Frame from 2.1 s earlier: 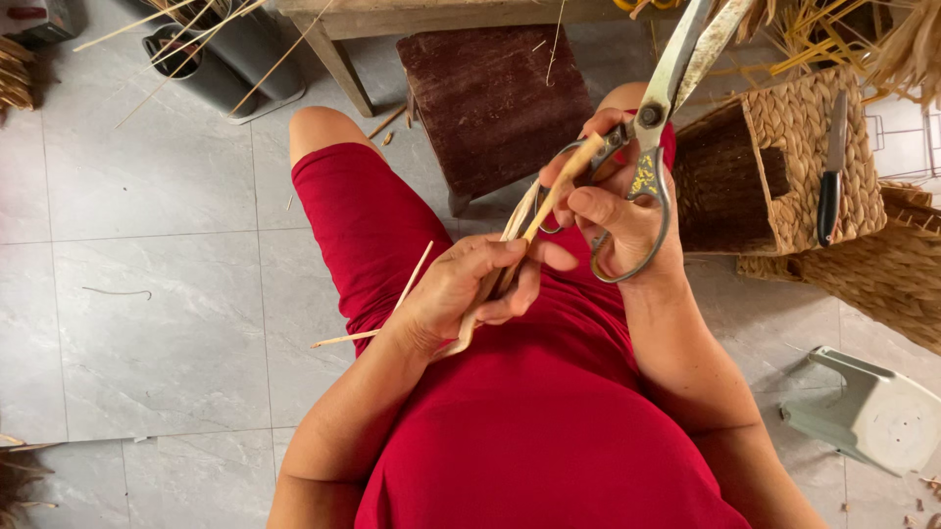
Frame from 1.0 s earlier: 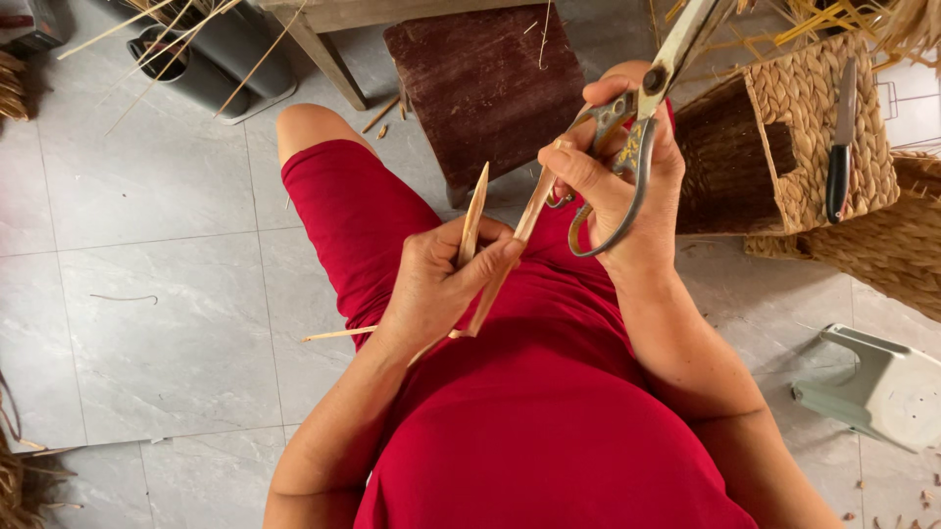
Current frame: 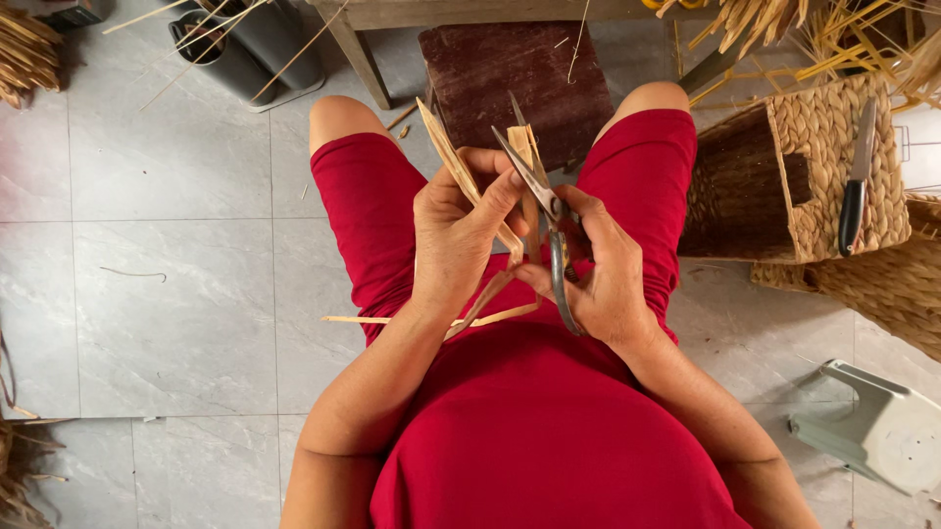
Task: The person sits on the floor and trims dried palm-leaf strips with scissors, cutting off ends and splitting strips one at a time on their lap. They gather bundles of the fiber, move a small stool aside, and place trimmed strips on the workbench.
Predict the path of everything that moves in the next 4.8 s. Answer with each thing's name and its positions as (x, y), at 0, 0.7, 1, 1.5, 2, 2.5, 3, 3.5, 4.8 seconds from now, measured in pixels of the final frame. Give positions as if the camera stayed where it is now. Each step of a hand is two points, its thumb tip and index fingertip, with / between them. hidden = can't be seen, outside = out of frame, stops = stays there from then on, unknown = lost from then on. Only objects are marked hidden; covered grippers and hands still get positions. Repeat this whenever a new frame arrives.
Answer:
large metal scissors: (551, 203) (569, 203) (591, 190) (591, 200) (574, 223) (577, 216) (625, 202) (614, 194) outside
pale pointed fiber strip: (510, 242) (510, 242) (505, 274) (501, 264) (504, 268) (506, 264) (513, 257) (577, 195) outside
bent tan fiber strip: (532, 294) (533, 298) (559, 305) (562, 295) (559, 300) (557, 313) (569, 293) (583, 203) outside
left hand: (513, 176)/(518, 174) (517, 178)/(522, 176) (522, 191)/(557, 178) (541, 194)/(538, 185) (546, 196)/(541, 186) (552, 194)/(546, 186) (559, 198)/(554, 189) (583, 220)/(592, 152) outside
right hand: (512, 273)/(558, 192) (535, 260)/(561, 191) (569, 255)/(557, 197) (570, 249)/(569, 190) (561, 284)/(558, 215) (568, 288)/(554, 226) (564, 251)/(591, 197) (568, 230)/(596, 184) outside

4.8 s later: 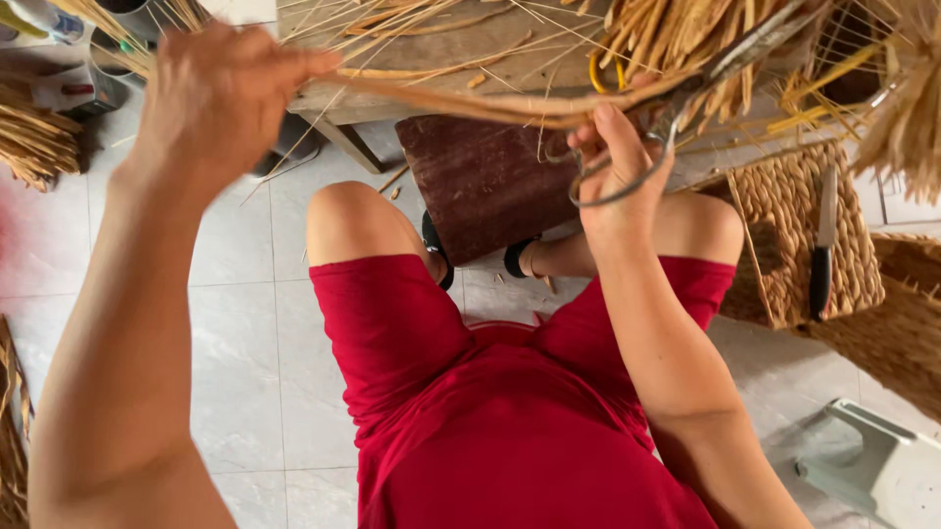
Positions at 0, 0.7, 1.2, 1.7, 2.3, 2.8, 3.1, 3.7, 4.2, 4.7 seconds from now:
large metal scissors: (676, 103) (703, 85) (665, 97) (655, 103) (650, 153) (702, 358) (705, 403) (688, 422) (711, 420) (766, 429)
pale pointed fiber strip: (441, 103) (387, 48) stops
bent tan fiber strip: (470, 110) (384, 37) stops
long dried fiber strip: hidden hidden hidden outside (442, 14) (639, 300) (641, 362) (652, 387) (644, 400) (669, 407)
left hand: (299, 78)/(321, 66) (275, 22)/outside outside outside (433, 63)/outside (617, 324)/(642, 281) (614, 372)/(630, 353) (631, 388)/(624, 384) (635, 401)/(649, 392) (658, 412)/(657, 397)
right hand: (605, 113)/(636, 80) (654, 108)/(665, 89) (637, 116)/(624, 110) (631, 116)/(617, 114) (632, 164)/(625, 150) (645, 420)/(702, 325) (634, 470)/(707, 375) (619, 472)/(701, 407) (652, 462)/(712, 399) (667, 407)/(756, 406)

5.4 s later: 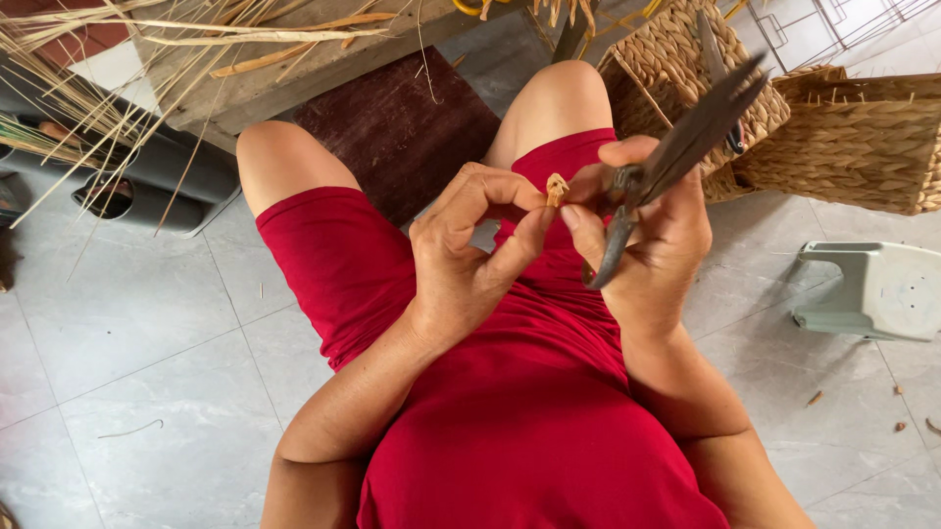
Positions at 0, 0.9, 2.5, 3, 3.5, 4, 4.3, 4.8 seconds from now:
large metal scissors: (641, 182) (645, 148) outside (894, 209) (814, 83) (655, 123) (668, 110) (633, 126)
long dried fiber strip: (556, 194) (555, 189) (405, 209) (411, 230) (421, 259) (435, 301) (437, 326) (444, 312)
split tan fiber strip: hidden hidden (638, 183) (644, 250) (615, 162) (549, 172) (530, 199) (533, 197)
right hand: (565, 207)/(615, 163) (570, 182)/(613, 146) (890, 148)/(894, 155) (935, 167)/(923, 150) (725, 117)/(758, 92) (546, 177)/(604, 115) (561, 148)/(617, 98) (539, 160)/(591, 101)

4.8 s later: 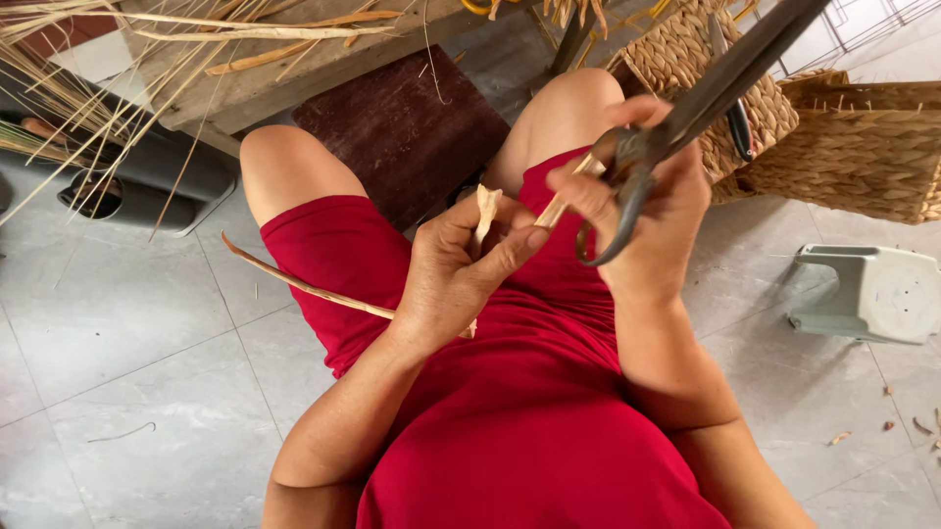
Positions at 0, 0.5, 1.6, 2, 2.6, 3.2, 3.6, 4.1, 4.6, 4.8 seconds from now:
large metal scissors: (657, 144) (637, 145) (546, 218) (577, 211) (581, 182) (555, 221) (558, 227) (658, 219) (679, 136) outside
long dried fiber strip: (459, 329) (438, 303) (408, 301) (412, 303) (464, 301) (466, 304) (417, 300) (423, 290) (426, 283) (574, 208)
split tan fiber strip: (551, 213) (522, 184) (517, 216) (531, 186) (538, 273) (539, 273) (545, 288) (545, 292) (550, 325) (483, 308)
left hand: (536, 236)/(529, 229) (523, 203)/(522, 201) (515, 197)/(516, 194) (524, 196)/(529, 193) (522, 193)/(524, 188) (522, 189)/(523, 186) (530, 193)/(530, 190) (542, 191)/(532, 187) (544, 224)/(536, 211) (449, 238)/(442, 228)
right hand: (559, 176)/(615, 117) (563, 233)/(612, 130) (505, 280)/(547, 197) (530, 247)/(561, 195) (556, 248)/(553, 189) (530, 278)/(537, 204) (538, 281)/(541, 213) (566, 230)/(609, 190) (599, 174)/(646, 125) (897, 155)/outside

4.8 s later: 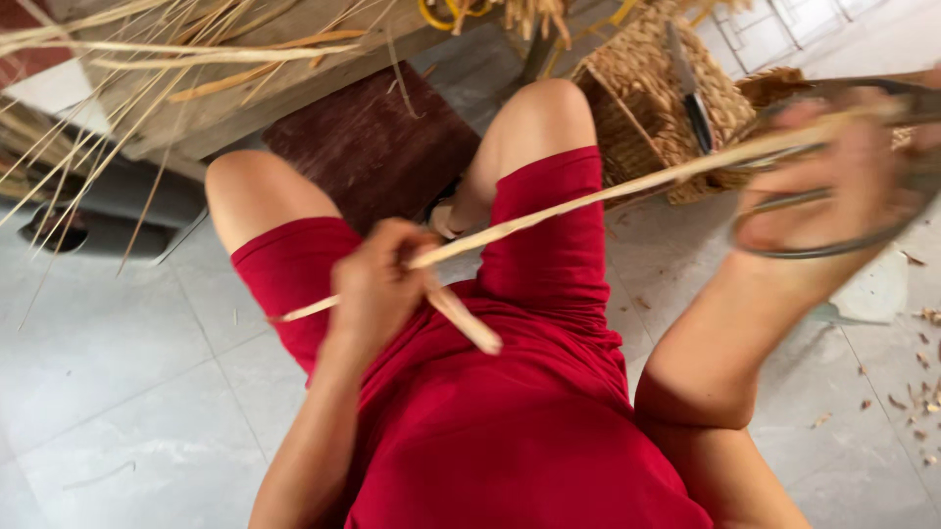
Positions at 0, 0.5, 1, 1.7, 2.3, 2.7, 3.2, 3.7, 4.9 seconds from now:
large metal scissors: (904, 125) (916, 164) (557, 176) (617, 137) (471, 230) (477, 236) (499, 222) (507, 204) (480, 237)
long dried fiber strip: (544, 216) (650, 193) (455, 285) (453, 304) (458, 289) (463, 305) (466, 313) (505, 326) (476, 327)
split tan fiber strip: (463, 320) (225, 340) (431, 344) (426, 328) (439, 318) (442, 320) (440, 314) (426, 323) (421, 330)
left hand: (425, 253)/(417, 243) (67, 291)/(71, 287) (476, 240)/(471, 230) (442, 231)/(438, 225) (426, 209)/(431, 199) (435, 207)/(439, 207) (440, 207)/(443, 204) (434, 223)/(463, 208) (441, 216)/(433, 208)
right hand: (840, 151)/(892, 120) (844, 173)/(871, 153) (482, 219)/(510, 156) (537, 202)/(565, 137) (440, 296)/(470, 208) (439, 295)/(467, 211) (461, 272)/(479, 210) (509, 276)/(472, 239) (469, 289)/(468, 238)

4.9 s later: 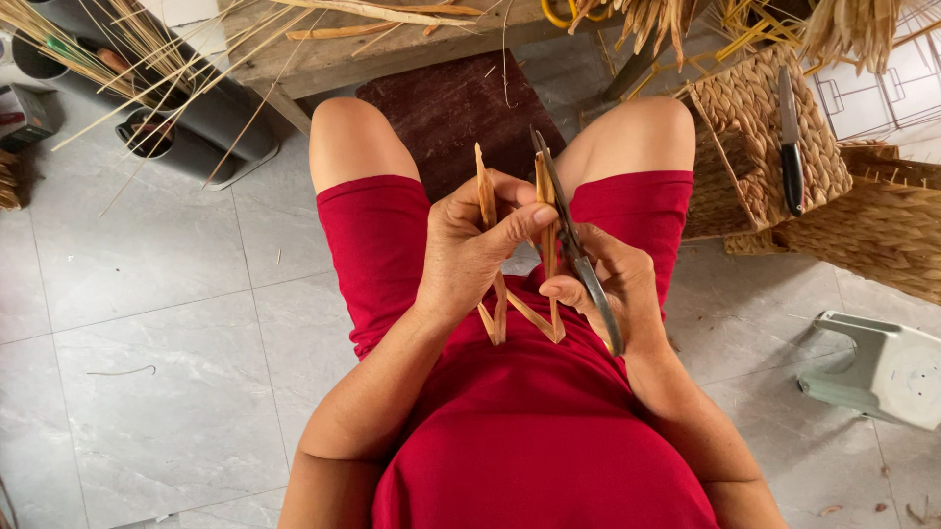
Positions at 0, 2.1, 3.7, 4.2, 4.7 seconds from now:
large metal scissors: (569, 240) (658, 28) outside (644, 101) (606, 193)
long dried fiber strip: (557, 326) outside outside stops
split tan fiber strip: (500, 316) outside outside stops
thick dried fiber strip: hidden hidden outside (582, 109) (473, 184)
left hand: (542, 209)/(534, 199) outside (621, 178)/(702, 142) (575, 199)/(606, 133) (478, 174)/(490, 162)
right hand: (550, 288)/(552, 237) (620, 43)/(630, 29) outside (602, 124)/(608, 98) (584, 272)/(607, 182)

